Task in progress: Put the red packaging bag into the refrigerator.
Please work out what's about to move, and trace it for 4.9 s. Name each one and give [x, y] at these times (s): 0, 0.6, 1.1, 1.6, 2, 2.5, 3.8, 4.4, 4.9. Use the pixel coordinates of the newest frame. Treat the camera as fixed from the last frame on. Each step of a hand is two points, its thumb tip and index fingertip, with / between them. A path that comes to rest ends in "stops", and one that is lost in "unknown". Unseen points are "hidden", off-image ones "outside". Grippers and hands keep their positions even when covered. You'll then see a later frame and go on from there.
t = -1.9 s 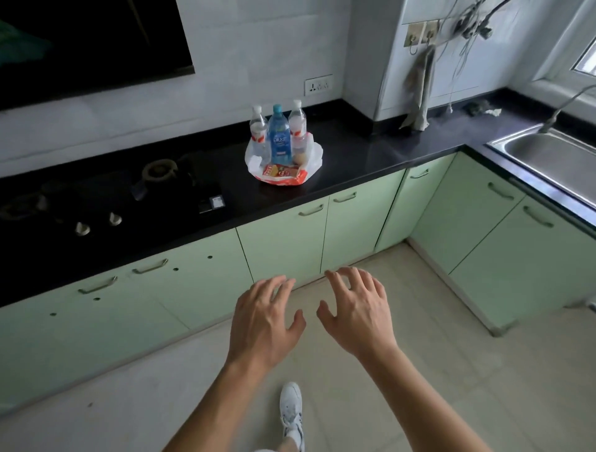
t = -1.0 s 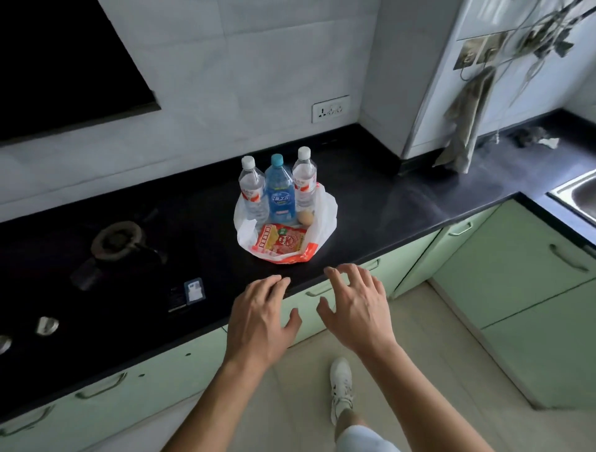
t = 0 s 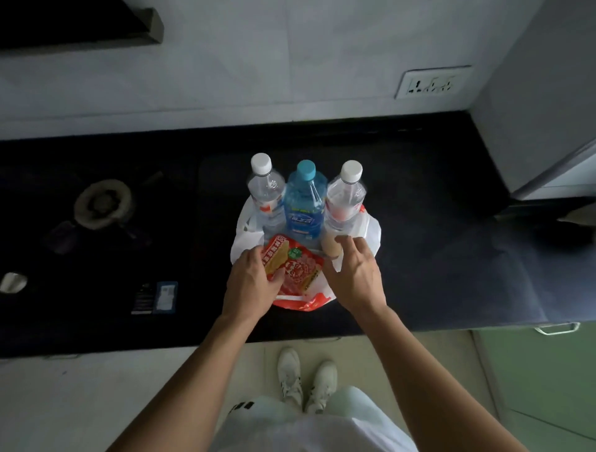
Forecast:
red food packet: [292, 266] [293, 260] [292, 259] [281, 251] [266, 261] [270, 266] outside outside hidden
brown egg: [331, 246] [330, 245] [330, 245] [336, 243] [346, 249] [350, 259] outside outside outside
left hand: [286, 272]/[267, 256] [289, 271]/[263, 245] [291, 269]/[277, 251] [274, 253]/[268, 241] [242, 238]/[261, 239] [270, 270]/[269, 251] outside unknown
right hand: [327, 264]/[338, 243] [317, 246]/[342, 241] [320, 247]/[340, 243] [323, 247]/[343, 244] [326, 254]/[333, 246] [324, 264]/[335, 258] outside outside unknown

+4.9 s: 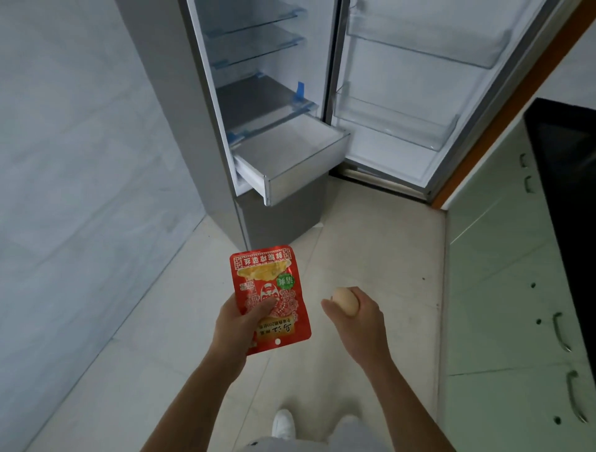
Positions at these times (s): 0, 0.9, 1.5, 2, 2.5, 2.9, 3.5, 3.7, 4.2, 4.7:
red food packet: [270, 298] [307, 146] [278, 125] [267, 116] [261, 123] [254, 129] [251, 132] [252, 132] [250, 127] [248, 113]
brown egg: [346, 301] [360, 136] [325, 108] [308, 102] [300, 124] [304, 150] [303, 161] [303, 162] [302, 156] [305, 156]
left hand: [274, 299]/[265, 289] [315, 137]/[303, 143] [283, 117]/[275, 122] [271, 109]/[263, 113] [264, 115]/[256, 122] [257, 123]/[250, 126] [256, 127]/[248, 131] [256, 126]/[248, 132] [255, 122]/[248, 126] [252, 110]/[247, 109]
right hand: [322, 302]/[334, 303] [345, 144]/[353, 147] [313, 117]/[319, 119] [301, 108]/[303, 114] [298, 133]/[298, 130] [304, 157]/[303, 155] [302, 168]/[304, 163] [302, 168]/[304, 164] [300, 157]/[299, 151] [291, 125]/[285, 112]

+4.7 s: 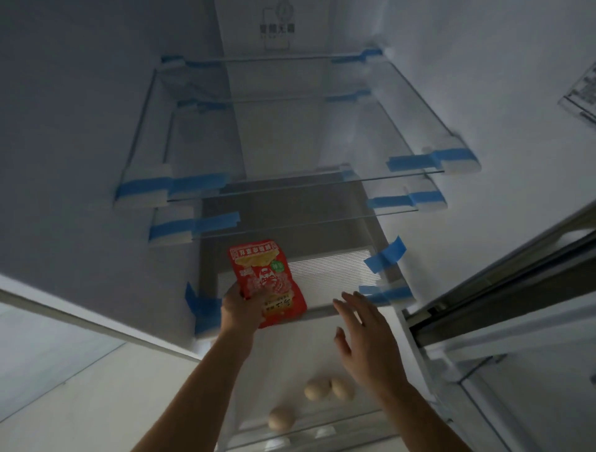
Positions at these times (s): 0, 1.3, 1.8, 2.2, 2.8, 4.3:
red food packet: [267, 282] [296, 233] [297, 238] stops
white refrigerator drawer: [315, 377] [315, 377] [315, 377] [315, 377] [316, 381] [299, 318]
left hand: [272, 288]/[264, 281] [305, 271]/[301, 245] [291, 295]/[285, 268] [288, 427]/[278, 373] outside/[272, 395] [263, 353]/[254, 298]
right hand: [337, 335]/[338, 303] [326, 353]/[332, 302] [329, 354]/[330, 304] [341, 420]/[338, 369] outside/[339, 391] [318, 337]/[331, 288]

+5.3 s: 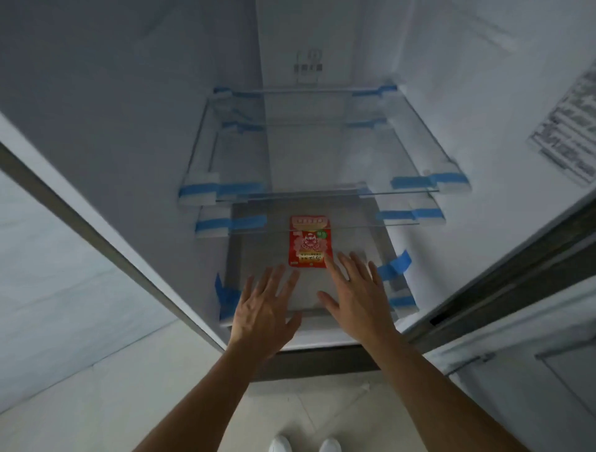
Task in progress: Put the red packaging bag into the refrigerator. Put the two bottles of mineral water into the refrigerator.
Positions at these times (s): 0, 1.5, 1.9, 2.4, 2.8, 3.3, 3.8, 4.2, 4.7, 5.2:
left hand: [305, 311]/[295, 270] outside unknown
right hand: [315, 295]/[330, 255] outside unknown

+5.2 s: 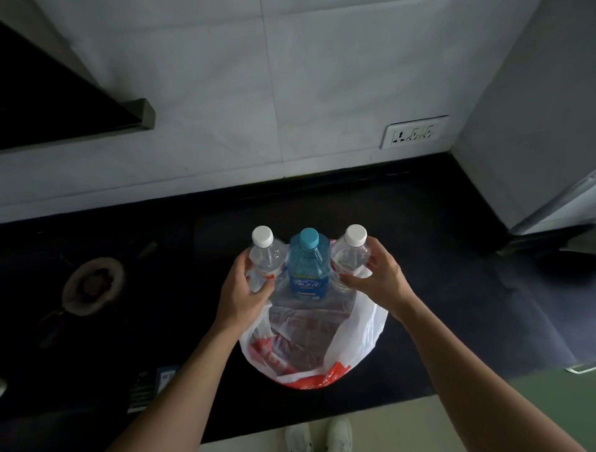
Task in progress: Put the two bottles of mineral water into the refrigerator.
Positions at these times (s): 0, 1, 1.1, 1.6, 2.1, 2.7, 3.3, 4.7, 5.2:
clear water bottle with white cap: [266, 261] [258, 275] [254, 278] [266, 321] [201, 381] outside hidden hidden hidden
clear water bottle with white cap: [349, 258] [377, 243] [382, 246] [367, 317] [307, 323] outside hidden hidden hidden
left hand: [274, 281]/[257, 249] [284, 292]/[254, 250] [281, 298]/[251, 256] [297, 338]/[264, 282] [249, 385]/[193, 337] outside unknown
right hand: [339, 283]/[353, 243] [347, 252]/[379, 216] [351, 257]/[373, 231] [332, 324]/[366, 281] [270, 345]/[293, 294] outside unknown

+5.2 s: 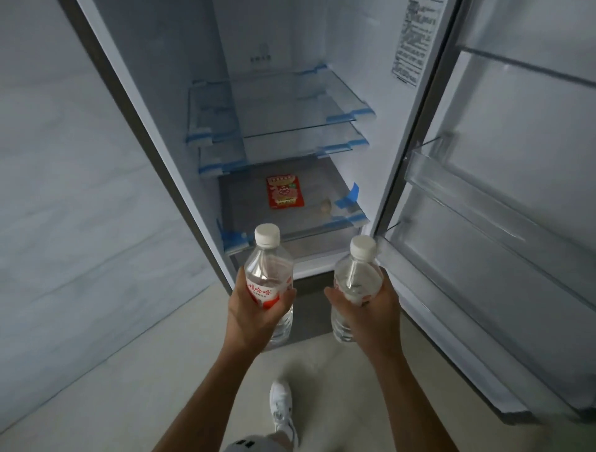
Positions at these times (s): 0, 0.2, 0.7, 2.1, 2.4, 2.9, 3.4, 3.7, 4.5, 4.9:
clear water bottle with white cap: [270, 283] [256, 251] [246, 182] [220, 38] [222, 45] [226, 51] [226, 58] [221, 46] [220, 33] [220, 33]
clear water bottle with white cap: [357, 286] [333, 252] [298, 178] [273, 32] [270, 35] [271, 38] [274, 52] [260, 41] [257, 32] [257, 32]
left hand: [293, 290]/[270, 265] [279, 258]/[257, 238] [269, 196]/[251, 181] [244, 48]/[218, 27] [247, 51]/[218, 36] [251, 59]/[219, 44] [252, 103]/[233, 87] [246, 91]/[225, 77] [255, 97]/[240, 85] [273, 142]/[262, 121]
right hand: [327, 294]/[352, 273] [311, 268]/[334, 244] [288, 203]/[311, 183] [257, 46]/[270, 33] [254, 49]/[268, 34] [255, 54]/[271, 35] [270, 114]/[280, 94] [256, 99]/[268, 86] [273, 104]/[282, 91] [288, 131]/[295, 114]

